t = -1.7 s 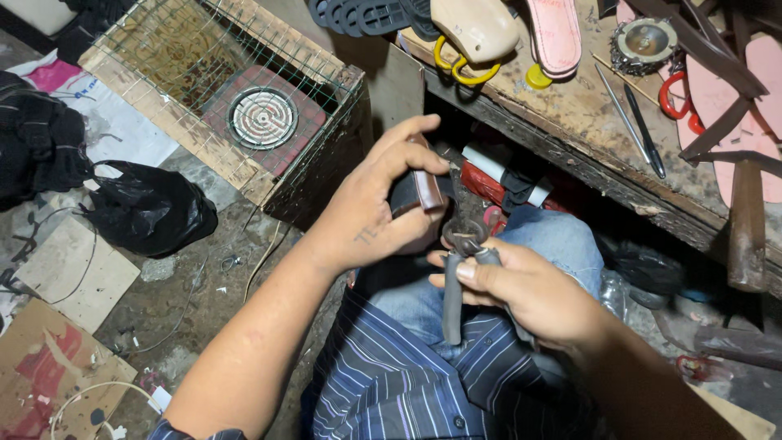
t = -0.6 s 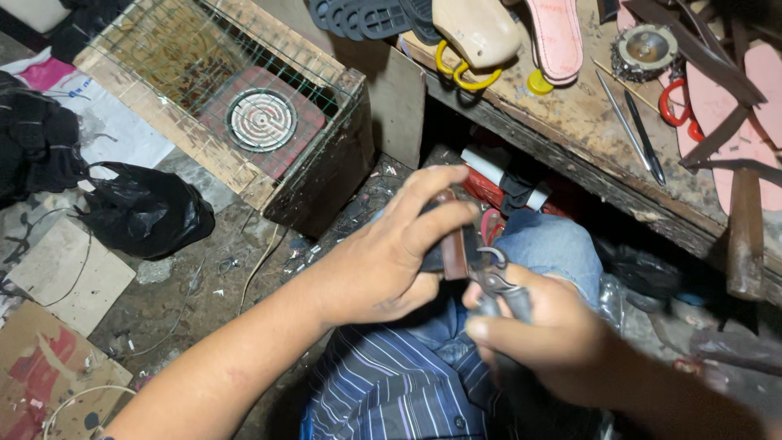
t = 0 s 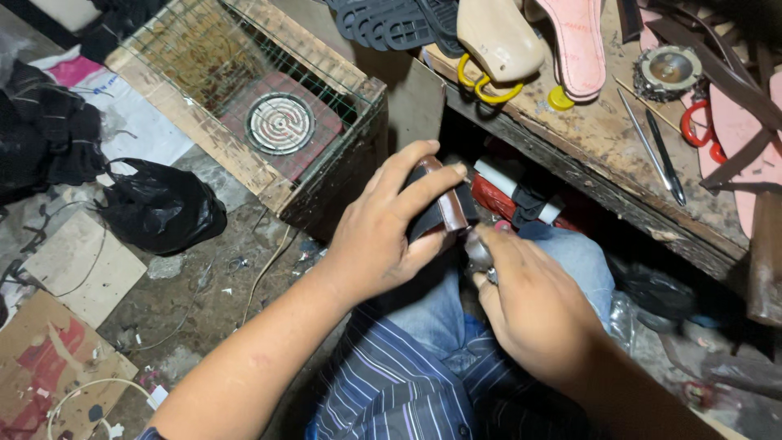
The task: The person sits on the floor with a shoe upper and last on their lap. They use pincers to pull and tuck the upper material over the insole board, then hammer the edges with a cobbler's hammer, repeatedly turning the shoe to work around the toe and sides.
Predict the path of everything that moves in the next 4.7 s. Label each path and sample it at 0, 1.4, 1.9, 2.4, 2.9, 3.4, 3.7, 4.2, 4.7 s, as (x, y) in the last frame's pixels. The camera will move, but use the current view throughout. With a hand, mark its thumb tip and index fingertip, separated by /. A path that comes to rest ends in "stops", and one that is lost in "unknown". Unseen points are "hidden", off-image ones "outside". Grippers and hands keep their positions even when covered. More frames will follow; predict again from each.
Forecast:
black shoe upper on wooden last: (440, 210) (475, 232) (406, 265) (440, 298) (434, 283) (466, 292) (455, 297) (471, 292) (448, 314)
grey-handled metal pincers: (483, 259) (515, 269) hidden hidden hidden hidden hidden hidden hidden
left hand: (444, 234)/(456, 170) (466, 252)/(500, 198) (398, 189)/(409, 143) (444, 218)/(460, 194) (450, 224)/(447, 185) (468, 339)/(435, 253) (462, 337)/(428, 261) (481, 339)/(441, 271) (459, 288)/(457, 213)
right hand: (481, 284)/(479, 245) (484, 263)/(490, 249) (533, 378)/(535, 342) (474, 215)/(476, 205) (497, 213)/(470, 201) (535, 286)/(504, 259) (505, 303)/(498, 269) (541, 275)/(509, 255) (483, 240)/(479, 227)

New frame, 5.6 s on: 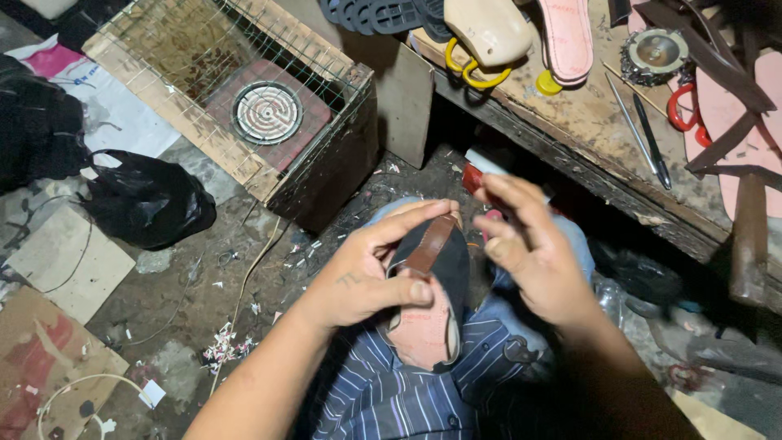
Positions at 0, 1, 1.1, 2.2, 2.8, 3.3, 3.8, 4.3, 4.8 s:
black shoe upper on wooden last: (428, 287) (406, 259) (405, 258) (405, 256) (428, 263) (436, 285) (425, 294) (435, 212) (487, 265)
grey-handled metal pincers: (519, 361) hidden hidden hidden hidden hidden hidden (551, 344) (540, 329)
left hand: (427, 300)/(442, 213) (396, 221)/(417, 224) (395, 223)/(416, 223) (434, 229)/(395, 167) (409, 241)/(416, 216) (417, 277)/(412, 241) (450, 258)/(448, 190) (450, 247)/(439, 156) (480, 293)/(500, 213)
right hand: (487, 249)/(484, 200) (395, 218)/(389, 184) (395, 217)/(388, 184) (399, 212)/(389, 192) (470, 213)/(443, 210) (473, 301)/(477, 267) (507, 324)/(519, 289) (525, 377)/(531, 360) (541, 369)/(513, 295)

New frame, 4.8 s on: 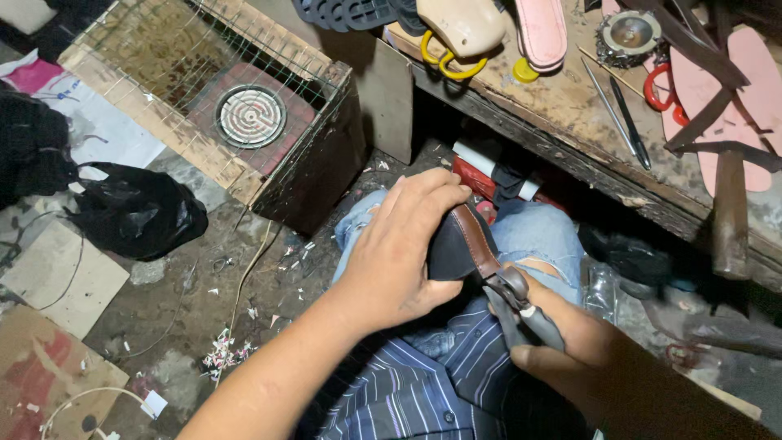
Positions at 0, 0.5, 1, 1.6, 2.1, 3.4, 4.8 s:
black shoe upper on wooden last: (455, 244) (482, 234) (414, 170) (432, 196) (435, 275) (428, 259) (352, 233)
grey-handled metal pincers: (516, 308) (540, 290) (470, 239) (488, 253) hidden hidden hidden
left hand: (451, 274)/(462, 190) (483, 269)/(490, 186) (417, 163)/(407, 89) (432, 226)/(451, 149) (443, 318)/(444, 219) (418, 242)/(434, 231) (304, 238)/(364, 221)
right hand: (516, 348)/(489, 276) (532, 314)/(528, 277) (473, 262)/(467, 229) (489, 280)/(475, 245) (520, 333)/(518, 280) (478, 236)/(466, 178) (428, 307)/(422, 250)

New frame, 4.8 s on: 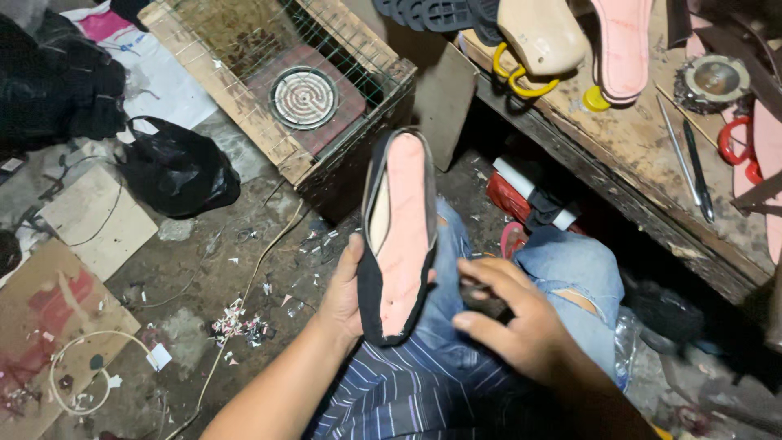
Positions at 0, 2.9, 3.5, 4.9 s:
black shoe upper on wooden last: (398, 238) (292, 39) (274, 189) (509, 263)
left hand: (353, 235)/(410, 228) (305, 58)/(264, 24) (293, 222)/(266, 187) (525, 284)/(544, 254)
right hand: (463, 325)/(465, 267) (548, 195)/(560, 185) (531, 362)/(555, 318) (551, 327)/(570, 305)

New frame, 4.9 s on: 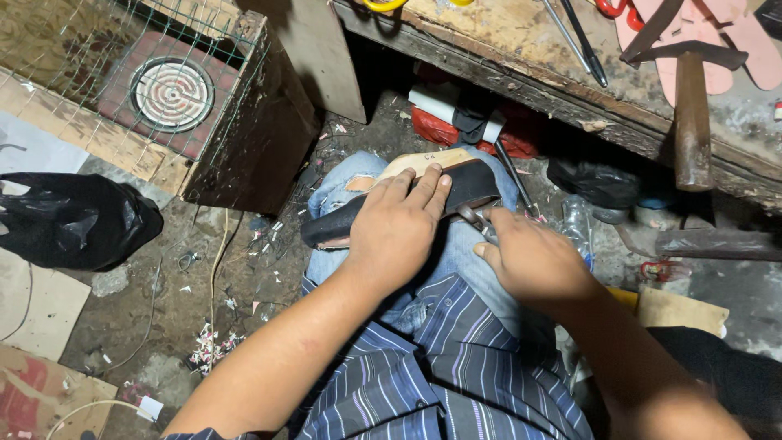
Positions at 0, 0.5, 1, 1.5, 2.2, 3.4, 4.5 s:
black shoe upper on wooden last: (409, 198) (414, 189) (421, 179) (424, 176) (438, 153) (408, 177) (417, 176)
grey-handled metal pincers: (485, 227) (482, 229) (479, 221) (477, 204) (475, 180) (426, 245) (408, 235)
left hand: (433, 215)/(442, 176) (442, 206)/(449, 166) (442, 196)/(448, 158) (452, 164)/(447, 144) (454, 167)/(440, 129) (357, 216)/(357, 176) (356, 216)/(361, 172)
right hand: (480, 249)/(495, 219) (483, 250)/(498, 235) (484, 243)/(497, 228) (483, 223)/(496, 208) (479, 198)/(493, 183) (423, 275)/(410, 242) (413, 260)/(425, 241)

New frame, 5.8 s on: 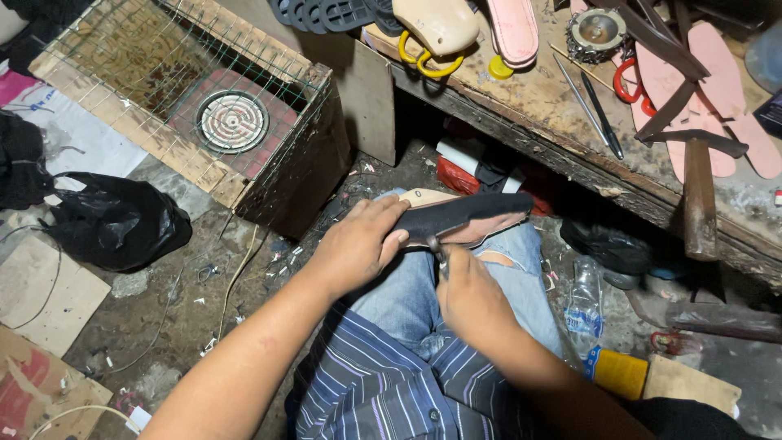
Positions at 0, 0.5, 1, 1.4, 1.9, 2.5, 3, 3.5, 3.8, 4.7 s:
black shoe upper on wooden last: (446, 220) (448, 213) (449, 216) (461, 219) (463, 219) (461, 221) (463, 215) (465, 227) stops
grey-handled metal pincers: (440, 257) (447, 274) (455, 255) (461, 266) (477, 274) (482, 279) (487, 251) (495, 271) (491, 260) (490, 268)
left hand: (404, 240)/(409, 204) (425, 231)/(432, 194) (421, 235)/(428, 197) (446, 230)/(455, 193) (445, 236)/(454, 197) (443, 242)/(449, 203) (446, 230)/(448, 194) (456, 240)/(455, 203) (452, 237)/(451, 202) (464, 238)/(461, 201)
right hand: (441, 279)/(448, 247) (432, 279)/(426, 265) (451, 272)/(464, 244) (449, 289)/(452, 273) (471, 285)/(459, 264) (480, 296)/(466, 264) (476, 264)/(483, 241) (490, 289)/(489, 258) (492, 273)/(497, 246) (478, 279)/(468, 270)

